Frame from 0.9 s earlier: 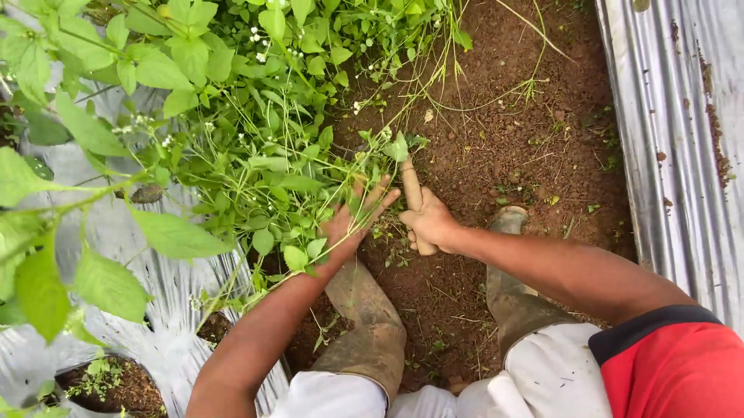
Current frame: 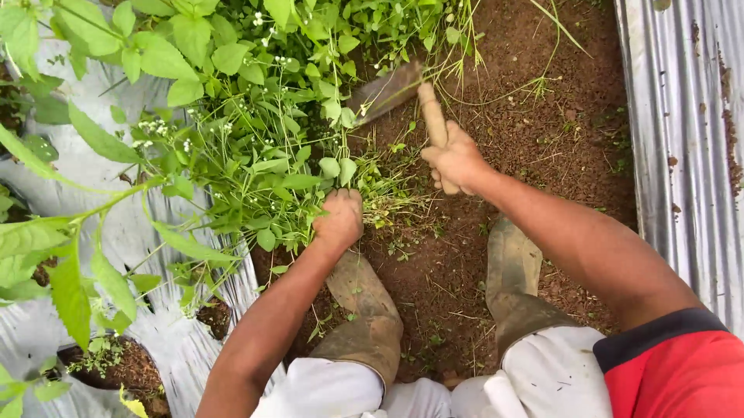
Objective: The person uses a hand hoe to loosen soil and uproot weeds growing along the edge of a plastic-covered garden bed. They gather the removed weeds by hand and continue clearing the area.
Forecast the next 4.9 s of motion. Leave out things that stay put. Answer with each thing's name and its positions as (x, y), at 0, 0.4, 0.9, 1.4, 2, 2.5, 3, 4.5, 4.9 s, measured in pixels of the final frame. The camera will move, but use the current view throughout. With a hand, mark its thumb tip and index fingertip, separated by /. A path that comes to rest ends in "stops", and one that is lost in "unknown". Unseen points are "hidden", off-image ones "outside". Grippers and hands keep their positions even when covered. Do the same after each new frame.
hand hoe with wooden handle: (429, 102) (437, 100) (478, 94) (454, 68) (372, 132) (391, 109) (419, 120) (450, 106) (473, 103)
bunch of leafy weeds: (305, 192) (311, 195) (314, 222) (301, 233) (295, 237) (299, 235) (300, 229) (320, 232) (320, 232)
left hand: (349, 219)/(346, 215) (356, 224)/(353, 222) (358, 248)/(357, 244) (330, 244)/(337, 249) (320, 254)/(331, 257) (324, 257)/(337, 257) (341, 267)/(341, 257) (363, 269)/(363, 257) (364, 271)/(364, 260)
right hand: (426, 161)/(432, 144) (434, 161)/(438, 144) (453, 161)/(461, 143) (422, 134)/(433, 120) (397, 176)/(398, 162) (396, 167)/(402, 149) (424, 176)/(428, 159) (443, 164)/(450, 149) (458, 165)/(464, 149)

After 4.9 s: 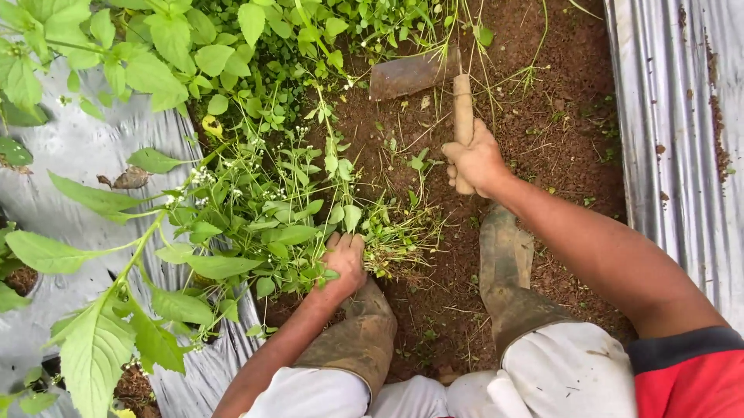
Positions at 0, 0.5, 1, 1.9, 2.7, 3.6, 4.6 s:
hand hoe with wooden handle: (463, 91) (496, 132) (449, 189) (434, 175) (504, 128) (520, 128) (505, 63)
bunch of leafy weeds: (312, 226) (324, 217) (325, 216) (315, 182) (362, 222) (338, 181) (332, 174)
left hand: (357, 264)/(357, 254) (364, 259)/(364, 252) (367, 259)/(366, 255) (371, 205)/(378, 189) (399, 267)/(417, 264) (365, 224)/(386, 222) (370, 203)/(331, 225)
right hand: (449, 155)/(455, 138) (486, 185)/(495, 172) (466, 233)/(470, 215) (455, 236)/(454, 213) (488, 179)/(499, 166) (499, 178)/(510, 168) (466, 127)/(478, 114)

